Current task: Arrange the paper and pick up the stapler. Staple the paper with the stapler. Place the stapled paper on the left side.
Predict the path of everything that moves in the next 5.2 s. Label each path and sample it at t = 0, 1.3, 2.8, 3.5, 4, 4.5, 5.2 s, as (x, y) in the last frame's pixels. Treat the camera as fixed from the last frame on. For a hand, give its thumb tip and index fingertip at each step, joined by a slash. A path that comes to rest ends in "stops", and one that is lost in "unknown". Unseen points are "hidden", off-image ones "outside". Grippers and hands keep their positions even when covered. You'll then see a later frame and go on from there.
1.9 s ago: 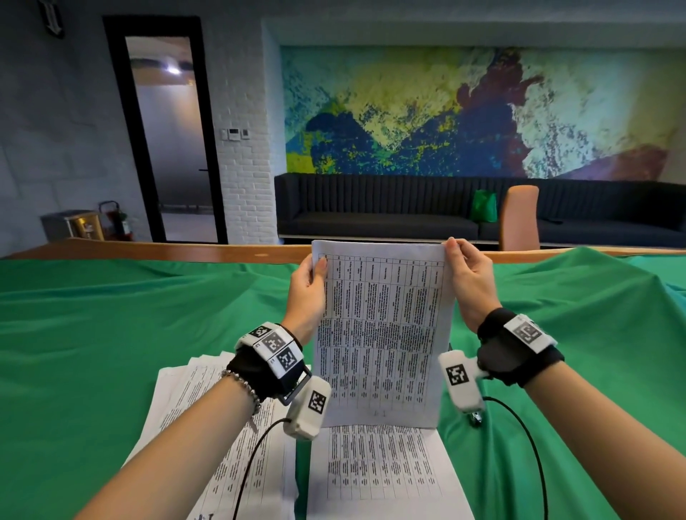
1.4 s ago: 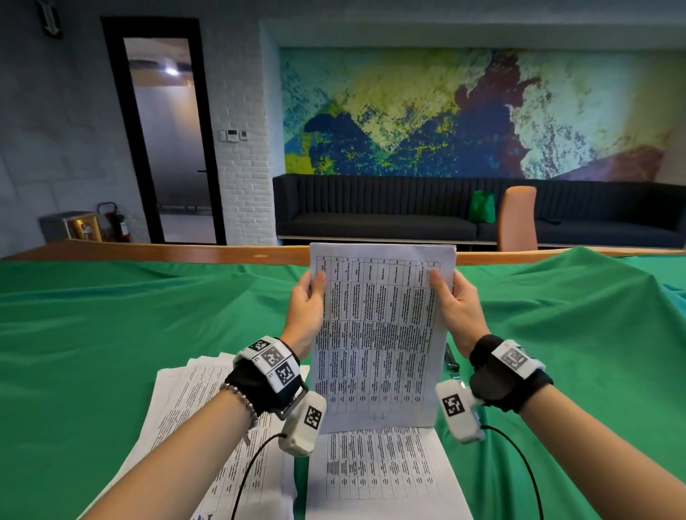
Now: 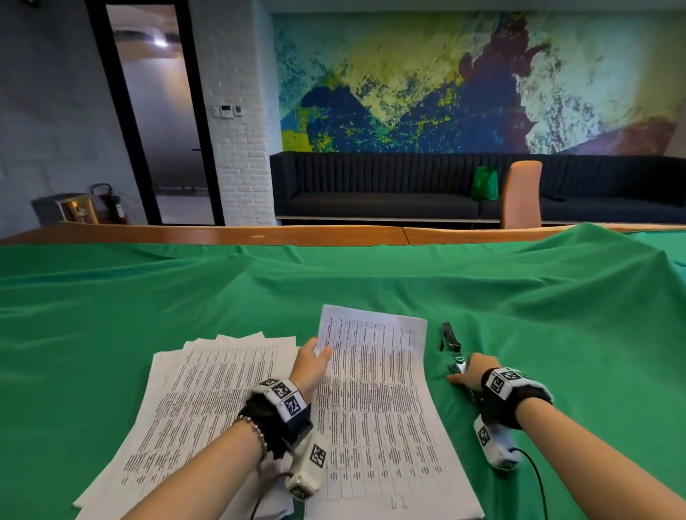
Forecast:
printed paper set marked "IT": (375, 399) (389, 380) (406, 382) (408, 385) (403, 386) (348, 353) (225, 400)
silver and teal stapler: (461, 368) (435, 309) (421, 279) (415, 290) (413, 295) (460, 267) hidden
left hand: (328, 347)/(325, 338) (352, 317)/(356, 305) (380, 311)/(390, 296) (383, 316)/(391, 303) (383, 317)/(394, 309) (290, 294)/(285, 286) (213, 347)/(194, 313)
right hand: (446, 376)/(470, 371) (415, 325)/(419, 314) (398, 308)/(406, 275) (405, 311)/(405, 285) (404, 310)/(409, 288) (430, 273)/(460, 277) (425, 366)/(436, 349)

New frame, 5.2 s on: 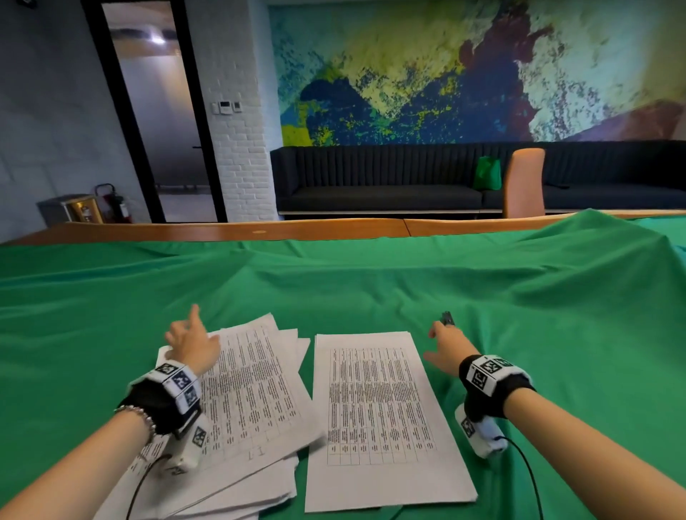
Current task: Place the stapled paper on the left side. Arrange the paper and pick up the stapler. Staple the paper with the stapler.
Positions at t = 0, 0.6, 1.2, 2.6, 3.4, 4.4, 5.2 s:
printed paper set with table: (377, 399) (377, 399) (380, 386) (389, 317) (386, 320) (362, 350) (382, 357)
silver and teal stapler: hidden hidden hidden hidden hidden (448, 364) (411, 264)
left hand: (216, 340)/(197, 307) (330, 366)/(316, 361) (341, 353)/(334, 355) (326, 222)/(337, 215) (331, 237)/(335, 240) (317, 286)/(298, 281) (361, 297)/(370, 289)
right hand: (424, 354)/(435, 337) (399, 374)/(422, 365) (410, 360)/(415, 344) (438, 244)/(452, 224) (436, 241)/(432, 224) (435, 369)/(457, 345) (392, 286)/(401, 261)

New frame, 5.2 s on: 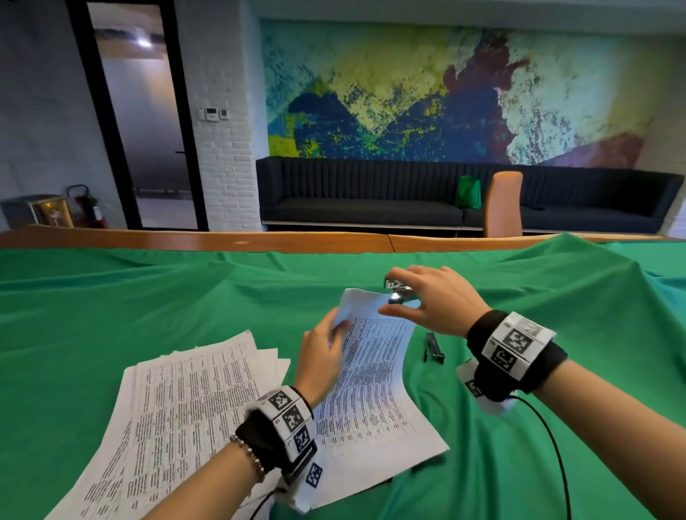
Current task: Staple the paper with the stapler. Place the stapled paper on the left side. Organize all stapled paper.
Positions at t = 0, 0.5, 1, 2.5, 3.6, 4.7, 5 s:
printed paper set with table: (367, 384) (376, 391) (384, 394) (287, 320) (219, 411) (231, 408) (228, 407)
stack of printed papers: (116, 434) (116, 434) (116, 434) (116, 434) (116, 434) (195, 461) (193, 457)
silver and teal stapler: (402, 291) (411, 311) (409, 315) (450, 399) (460, 418) stops
left hand: (347, 319)/(356, 311) (375, 325)/(382, 321) (389, 326)/(397, 321) (237, 307)/(242, 293) (162, 402)/(116, 399) (179, 402)/(167, 391) (172, 392)/(162, 391)
right hand: (380, 310)/(389, 283) (394, 334)/(394, 298) (401, 328)/(402, 303) (430, 394)/(455, 379) (292, 399)/(298, 401) (277, 404)/(276, 410) (274, 413)/(273, 422)

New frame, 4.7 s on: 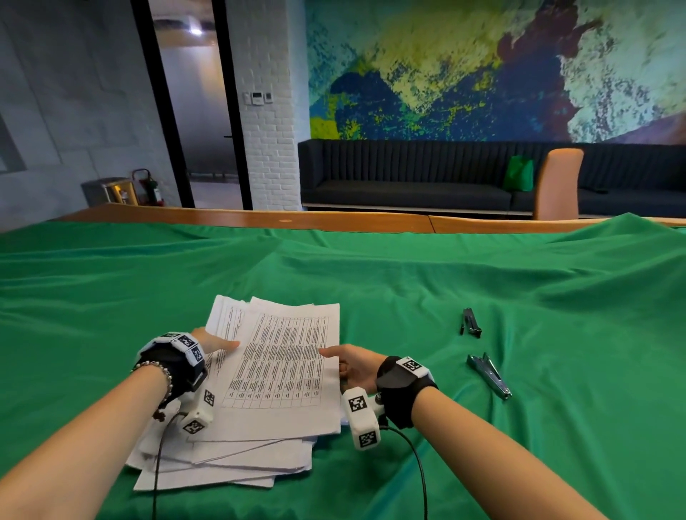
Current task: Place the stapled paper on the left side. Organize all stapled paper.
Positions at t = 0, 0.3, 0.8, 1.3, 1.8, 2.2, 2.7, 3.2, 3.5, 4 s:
printed paper set with table: (281, 358) (278, 357) (277, 361) (292, 303) (399, 239) (408, 298) (390, 299) (398, 298) stops
stack of printed papers: (255, 391) (255, 388) (253, 385) (272, 310) (408, 234) (430, 282) (418, 282) (419, 285) (420, 279) (409, 277)
left hand: (237, 350)/(226, 342) (231, 342)/(222, 341) (247, 346)/(233, 345) (259, 286)/(255, 251) (351, 240)/(333, 220) (377, 242)/(355, 229) (360, 254)/(353, 250) (352, 260)/(347, 241) (367, 205)/(343, 182) (353, 211)/(360, 188)
right hand: (321, 357)/(319, 363) (318, 364)/(317, 373) (313, 371)/(313, 374) (323, 322)/(323, 335) (421, 270)/(426, 263) (440, 270)/(449, 258) (418, 297)/(422, 286) (426, 292)/(432, 279) (429, 241)/(436, 231) (448, 220)/(453, 195)

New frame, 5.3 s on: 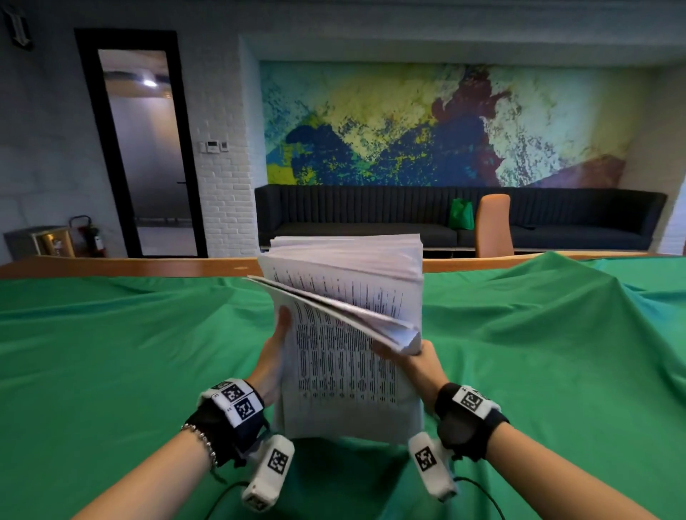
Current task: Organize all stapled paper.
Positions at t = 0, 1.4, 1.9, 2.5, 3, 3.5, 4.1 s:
printed paper set with table: (345, 362) (349, 354) (366, 387) (359, 417) (362, 423) stops
stack of printed papers: (345, 341) (349, 350) (362, 339) (359, 427) (362, 433) stops
left hand: (288, 302)/(308, 315) (278, 332)/(303, 341) (286, 320)/(313, 335) (294, 432)/(289, 433) (297, 450)/(288, 463) (309, 437)/(287, 468) (310, 443)/(292, 464)
right hand: (376, 349)/(380, 343) (376, 371)/(382, 355) (408, 338)/(396, 334) (400, 429)/(412, 432) (417, 428)/(435, 448) (414, 434)/(432, 451) (412, 433)/(432, 438)

